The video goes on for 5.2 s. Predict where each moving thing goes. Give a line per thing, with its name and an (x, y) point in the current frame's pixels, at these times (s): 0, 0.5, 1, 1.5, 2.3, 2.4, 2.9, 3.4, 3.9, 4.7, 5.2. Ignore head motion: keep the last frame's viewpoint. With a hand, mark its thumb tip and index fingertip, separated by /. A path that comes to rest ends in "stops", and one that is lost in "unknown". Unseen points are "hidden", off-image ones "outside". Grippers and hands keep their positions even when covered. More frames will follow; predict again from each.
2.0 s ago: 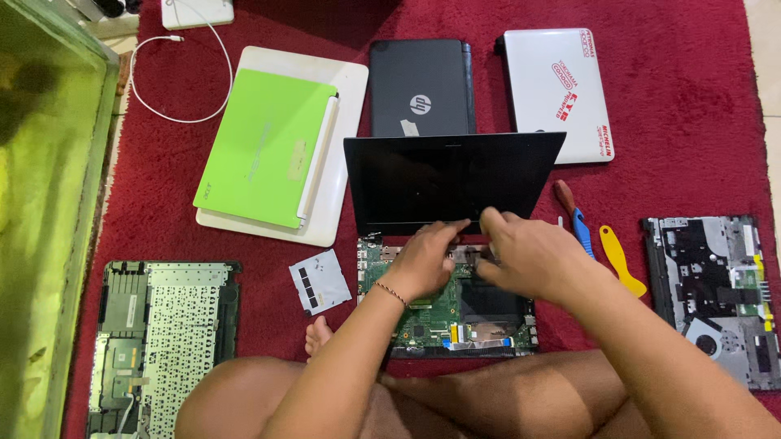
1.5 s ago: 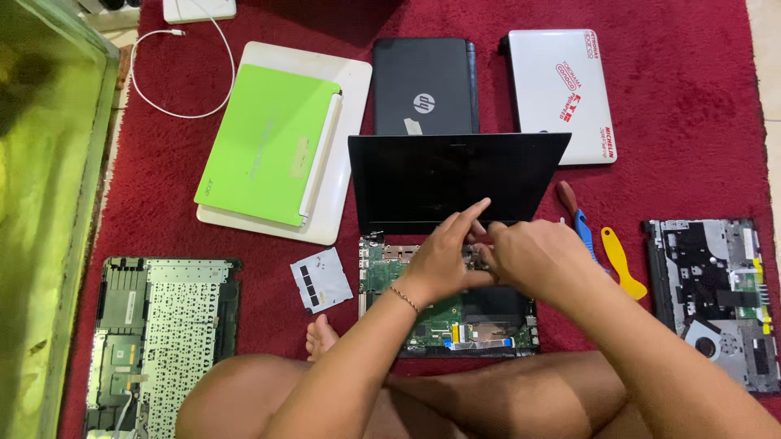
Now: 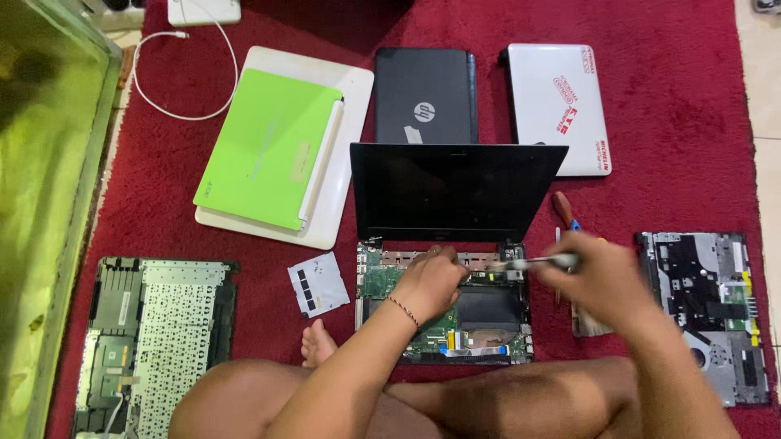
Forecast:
black and white precision screwdriver: (531, 263) (565, 283) (561, 261) stops
left hand: (453, 292)/(461, 278) (473, 316)/(492, 276) (472, 315)/(493, 277) (458, 279)/(459, 267) (457, 309)/(465, 284) (454, 304)/(462, 287) (455, 306)/(468, 289) (455, 303)/(460, 280) (453, 300)/(461, 280) (455, 304)/(467, 285) (456, 304)/(465, 277)
right hand: (541, 271)/(548, 259) (548, 290)/(557, 262) (508, 269)/(505, 253) (503, 274)/(505, 250) (482, 286)/(485, 282) (482, 286)/(485, 284) (484, 288)/(485, 286) (480, 283)/(479, 282) (477, 287)/(480, 283) (480, 288)/(482, 282) (483, 286)/(489, 284)

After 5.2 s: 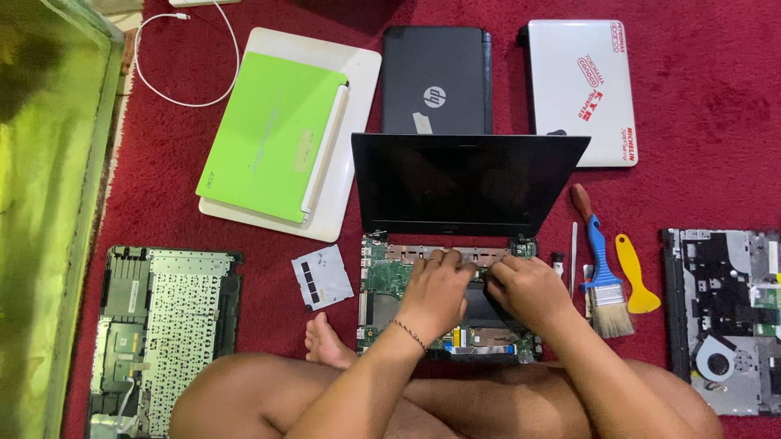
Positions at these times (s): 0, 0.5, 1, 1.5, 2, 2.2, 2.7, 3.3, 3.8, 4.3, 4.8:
black and white precision screwdriver: (559, 270) (559, 270) (559, 270) (559, 270) (559, 270) (559, 270) (559, 270) (559, 270) (559, 270) (598, 305) (446, 378)
left hand: (462, 299)/(472, 272) (461, 297)/(475, 278) (474, 277)/(474, 279) (460, 280)/(463, 275) (466, 284)/(474, 280) (473, 287)/(476, 278) (478, 293)/(486, 278) (476, 294)/(482, 276) (471, 289)/(476, 273) (475, 300)/(478, 282) (315, 263)/(325, 252)
right hand: (491, 280)/(497, 279) (490, 278)/(494, 275) (550, 266)/(550, 257) (511, 278)/(514, 271) (511, 275)/(516, 268) (510, 275)/(518, 270) (512, 275)/(522, 269) (507, 276)/(525, 272) (554, 260)/(565, 247) (560, 252)/(554, 245) (577, 235)/(567, 251)

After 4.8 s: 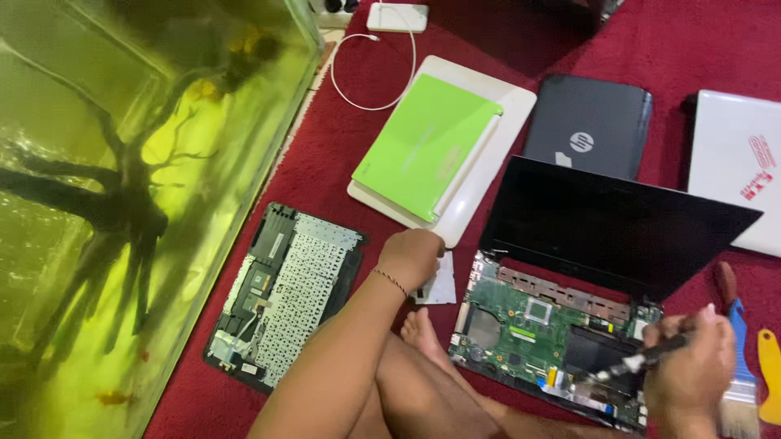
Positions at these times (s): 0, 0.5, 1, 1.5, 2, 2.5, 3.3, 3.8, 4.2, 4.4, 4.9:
black and white precision screwdriver: (635, 362) (583, 308) (687, 332) (758, 319) outside outside outside outside outside outside outside
left hand: (430, 261)/(438, 255) (423, 249)/(428, 253) (429, 255)/(428, 258) (463, 261)/(460, 267) (597, 309)/(588, 302) (600, 314)/(595, 304) (610, 328)/(607, 319) (571, 372)/(599, 338) (604, 326)/(595, 304) (608, 313)/(605, 305) (601, 308)/(603, 306)
right hand: (711, 310)/(695, 324) (638, 318)/(647, 319) (665, 325)/(677, 328) (690, 323)/(698, 328) (719, 349)/(756, 361) (710, 350)/(746, 361) (714, 355)/(761, 364) (729, 327)/(761, 334) (720, 320)/(748, 330) (702, 320)/(729, 327) (700, 321)/(728, 327)

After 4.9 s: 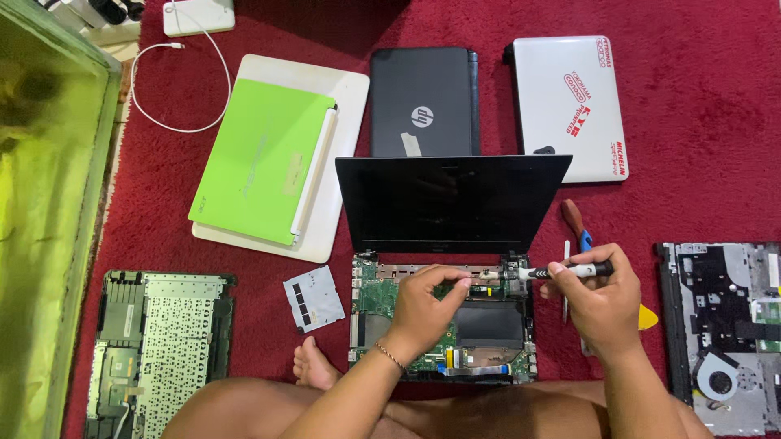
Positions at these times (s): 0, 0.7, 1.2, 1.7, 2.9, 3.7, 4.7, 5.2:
black and white precision screwdriver: (547, 273) (567, 259) (564, 260) (556, 261) (533, 259) (530, 256) (539, 253) (548, 263)
left hand: (468, 282)/(471, 278) (468, 344)/(475, 294) (467, 344)/(474, 294) (468, 343)/(474, 293) (295, 300)/(296, 285) (302, 292)/(308, 292) (412, 304)/(413, 312) (415, 296)/(419, 294)
right hand: (553, 266)/(575, 264) (564, 253)/(586, 252) (562, 254)/(584, 254) (550, 268)/(565, 249) (538, 241)/(566, 245) (526, 241)/(555, 228) (531, 259)/(557, 237) (546, 270)/(563, 253)

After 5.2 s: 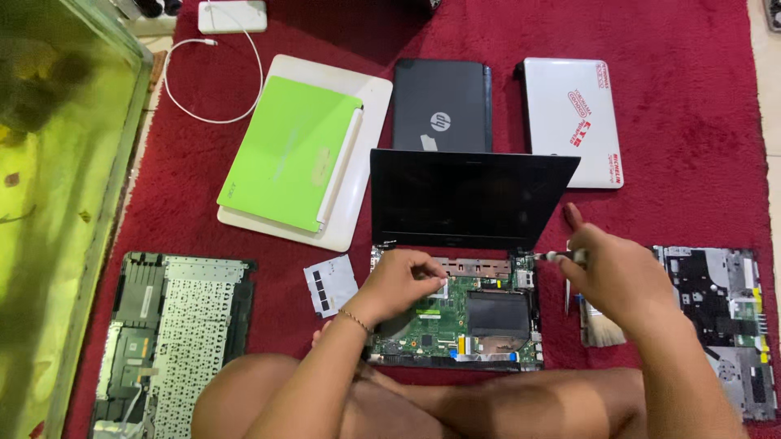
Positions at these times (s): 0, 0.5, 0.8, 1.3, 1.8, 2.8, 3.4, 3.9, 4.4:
black and white precision screwdriver: (563, 256) (542, 294) (532, 296) (531, 298) (523, 290) (503, 289) (499, 281) stops
left hand: (442, 282)/(446, 280) (455, 283)/(450, 275) (454, 286)/(448, 277) (457, 290)/(456, 282) (453, 345)/(467, 316) (453, 352)/(464, 315) (455, 335)/(456, 315) (455, 325)/(459, 306) (449, 316)/(455, 301)
right hand: (562, 261)/(576, 248) (541, 294)/(565, 299) (534, 299)/(558, 300) (535, 302)/(555, 299) (517, 294)/(534, 290) (498, 296)/(514, 285) (500, 278)/(524, 277) (492, 291)/(503, 267) (494, 281)/(509, 266)

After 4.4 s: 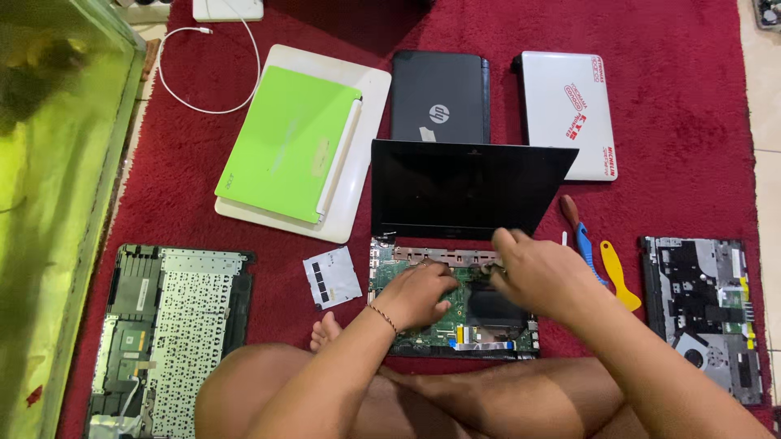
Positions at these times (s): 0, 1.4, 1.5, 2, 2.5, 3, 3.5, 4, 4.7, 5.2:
black and white precision screwdriver: (493, 268) (499, 268) (498, 266) (501, 270) (425, 291) (427, 293) (425, 289) (430, 285) (418, 284) (418, 287)
left hand: (448, 305)/(453, 290) (435, 298)/(439, 285) (431, 293)/(432, 284) (310, 262)/(316, 264) (316, 266)/(319, 264) (323, 265)/(327, 261) (330, 264)/(329, 262) (334, 263)/(328, 262) (313, 261)/(315, 263) (315, 264)/(323, 264)
right hand: (493, 269)/(507, 255) (501, 266)/(523, 261) (491, 272)/(509, 255) (492, 273)/(516, 260) (419, 297)/(435, 291) (432, 295)/(441, 296) (431, 293)/(440, 295) (436, 291)/(446, 291) (426, 288)/(437, 289) (426, 288)/(434, 292)

